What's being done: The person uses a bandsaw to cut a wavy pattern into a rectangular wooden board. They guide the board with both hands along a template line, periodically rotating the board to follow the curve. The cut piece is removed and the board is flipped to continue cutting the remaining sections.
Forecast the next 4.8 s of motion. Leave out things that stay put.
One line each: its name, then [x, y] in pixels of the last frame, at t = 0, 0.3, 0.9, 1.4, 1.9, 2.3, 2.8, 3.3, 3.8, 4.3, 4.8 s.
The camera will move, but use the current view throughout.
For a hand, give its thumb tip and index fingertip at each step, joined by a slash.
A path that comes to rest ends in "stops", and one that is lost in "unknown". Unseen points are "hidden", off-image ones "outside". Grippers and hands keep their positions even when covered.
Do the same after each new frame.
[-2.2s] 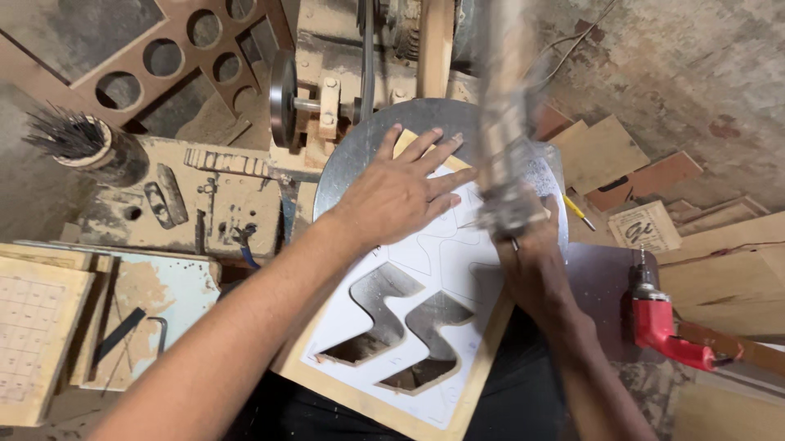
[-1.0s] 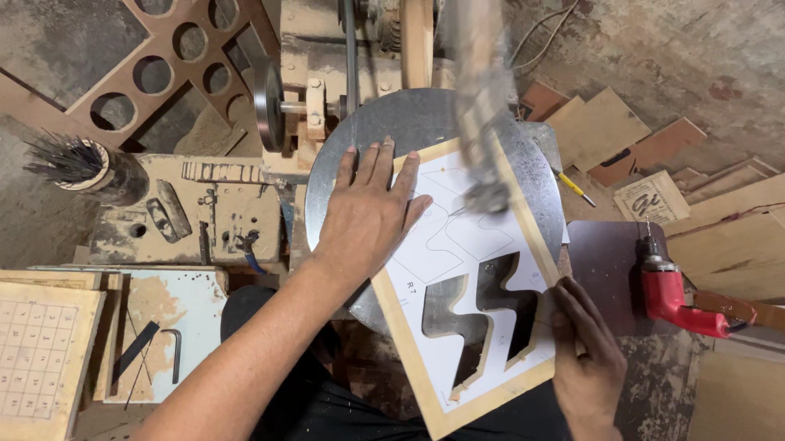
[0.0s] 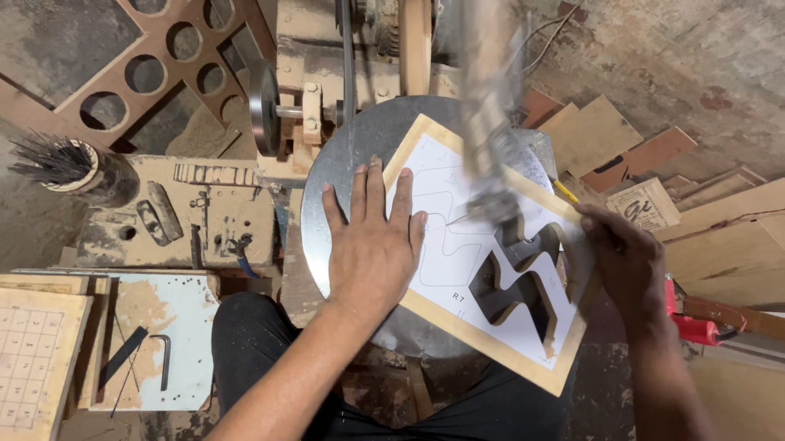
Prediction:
wooden board with white paper template and wavy cutouts: [487, 251] [491, 241] [492, 235] [492, 228] [496, 232] [492, 242] [475, 264] [444, 274] [433, 271] [419, 268] [406, 263]
left hand: [423, 215]/[401, 170] [421, 219]/[393, 177] [424, 215]/[393, 176] [423, 210]/[392, 171] [433, 192]/[410, 149] [440, 183]/[432, 138] [427, 191]/[391, 147] [435, 179]/[429, 136] [459, 176]/[459, 129] [471, 162]/[473, 126] [477, 169]/[471, 146]
right hand: [588, 225]/[585, 208] [587, 200]/[582, 187] [582, 188]/[575, 176] [584, 182]/[578, 171] [594, 204]/[590, 188] [498, 152]/[496, 121] [498, 173]/[492, 139] [527, 206]/[516, 192] [520, 232]/[539, 203] [520, 244]/[530, 220] [515, 259]/[527, 233]

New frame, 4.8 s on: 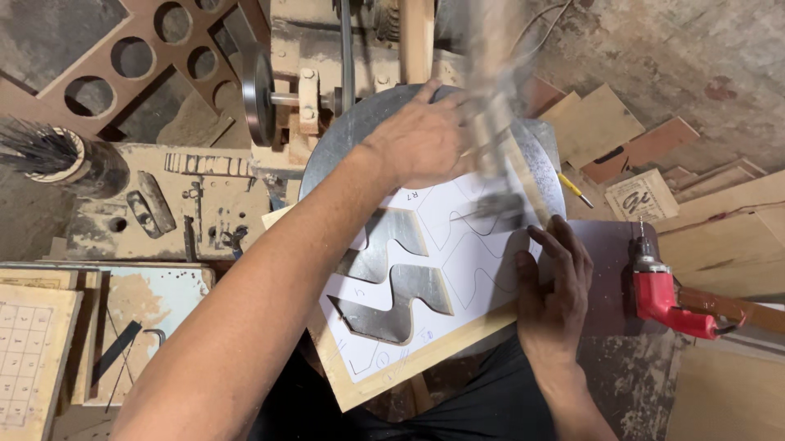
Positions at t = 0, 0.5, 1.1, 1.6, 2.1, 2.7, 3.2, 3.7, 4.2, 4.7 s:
wooden board with white paper template and wavy cutouts: [407, 260] [411, 259] [431, 252] [441, 251] [443, 247] [452, 236] [458, 230] [451, 218] [448, 214] [445, 207]
left hand: [484, 164]/[477, 138] [482, 150]/[484, 116] [460, 146]/[466, 100] [452, 141]/[449, 97] [455, 143]/[459, 100] [450, 160]/[441, 110] [388, 239]/[343, 213] [401, 329]/[400, 226] [403, 324]/[401, 221] [403, 321]/[399, 215]
right hand: [520, 258]/[534, 232] [523, 247]/[537, 225] [528, 210]/[528, 189] [520, 190]/[533, 176] [525, 182]/[529, 163] [469, 350]/[495, 302] [566, 229]/[573, 201] [539, 277]/[554, 240] [546, 264]/[554, 228] [546, 256]/[552, 222]

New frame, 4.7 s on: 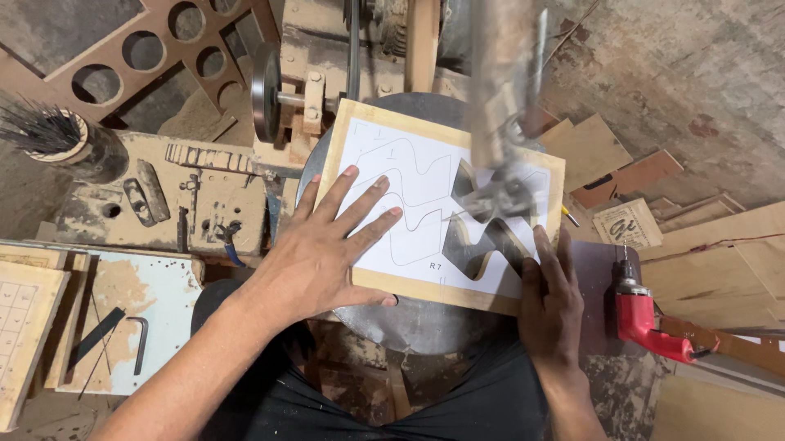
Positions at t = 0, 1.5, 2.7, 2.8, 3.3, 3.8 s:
wooden board with white paper template and wavy cutouts: [439, 208] [446, 198] [430, 199] [422, 202] [408, 208] [406, 210]
left hand: [392, 314]/[394, 212] [397, 303]/[400, 200] [422, 305]/[388, 215] [425, 330]/[385, 233] [357, 358]/[408, 255] [370, 364]/[407, 259]
right hand: [532, 262]/[539, 229] [536, 248]/[540, 223] [442, 278]/[483, 240] [451, 275]/[482, 228] [466, 265]/[491, 222] [458, 280]/[488, 248]

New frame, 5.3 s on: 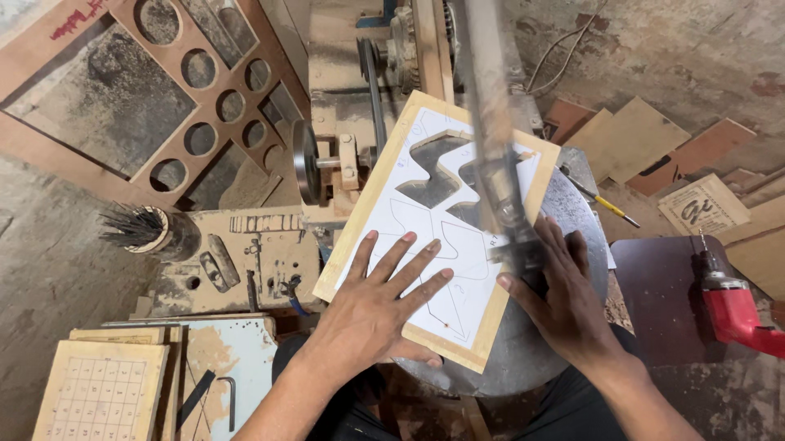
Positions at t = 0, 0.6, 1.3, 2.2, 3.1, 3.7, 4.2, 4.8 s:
wooden board with white paper template and wavy cutouts: [442, 227] [440, 225] [441, 219] [419, 230] [413, 268] [408, 293] stops
left hand: [432, 372]/[447, 270] [437, 369]/[432, 268] [370, 254]/[348, 220] [456, 221]/[452, 181] [474, 235]/[457, 185] [468, 247]/[452, 195] [462, 241]/[432, 193] [455, 234]/[423, 191]
right hand: [503, 277]/[520, 238] [505, 278]/[518, 246] [501, 269]/[527, 208] [509, 258]/[509, 227] [522, 274]/[521, 258] [529, 259]/[526, 225] [533, 237]/[529, 218] [526, 214]/[523, 199]

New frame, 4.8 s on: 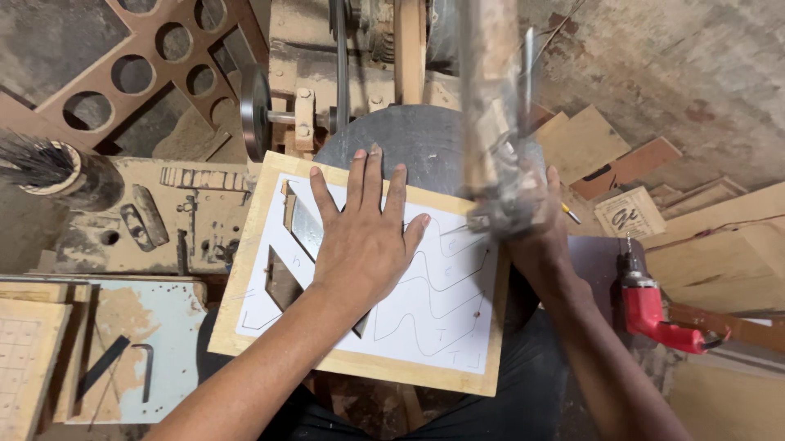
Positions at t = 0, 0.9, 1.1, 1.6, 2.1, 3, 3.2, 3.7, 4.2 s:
wooden board with white paper template and wavy cutouts: [368, 272] [365, 258] [364, 253] [369, 229] [378, 207] [413, 184] [413, 181] [442, 180] [450, 179]
left hand: [424, 216]/[395, 167] [425, 203]/[404, 157] [428, 201]/[408, 156] [444, 191]/[438, 137] [450, 337]/[422, 267] [413, 322]/[410, 243] [430, 322]/[417, 235] [403, 306]/[422, 218] [399, 301]/[426, 216]
right hand: [492, 205]/[491, 190] [494, 201]/[495, 183] [499, 204]/[503, 184] [492, 227]/[479, 232] [497, 231]/[488, 213] [496, 285]/[498, 239] [494, 283]/[500, 235] [472, 300]/[496, 245] [461, 303]/[496, 249]

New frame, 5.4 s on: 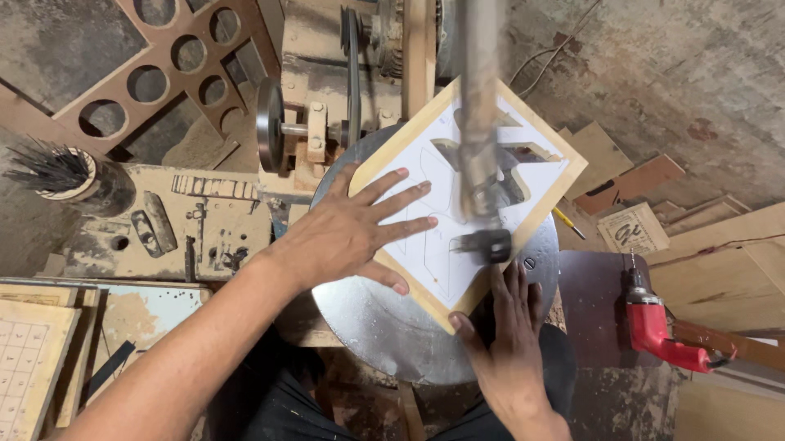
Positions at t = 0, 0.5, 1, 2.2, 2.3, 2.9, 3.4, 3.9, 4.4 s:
wooden board with white paper template and wavy cutouts: [462, 196] [458, 191] [459, 184] [462, 182] [459, 180] [462, 178] [436, 166] [350, 231] [346, 342]
left hand: [400, 300]/[434, 221] [399, 293]/[435, 213] [398, 290]/[433, 210] [403, 285]/[433, 204] [402, 284]/[432, 203] [404, 282]/[431, 200] [414, 284]/[416, 202] [317, 132]/[283, 82] [217, 343]/[238, 335]
right hand: [453, 320]/[500, 268] [457, 307]/[497, 260] [455, 303]/[490, 261] [456, 293]/[495, 246] [454, 292]/[490, 254] [459, 292]/[489, 247] [457, 285]/[478, 256] [474, 265]/[465, 257] [468, 258]/[470, 244]

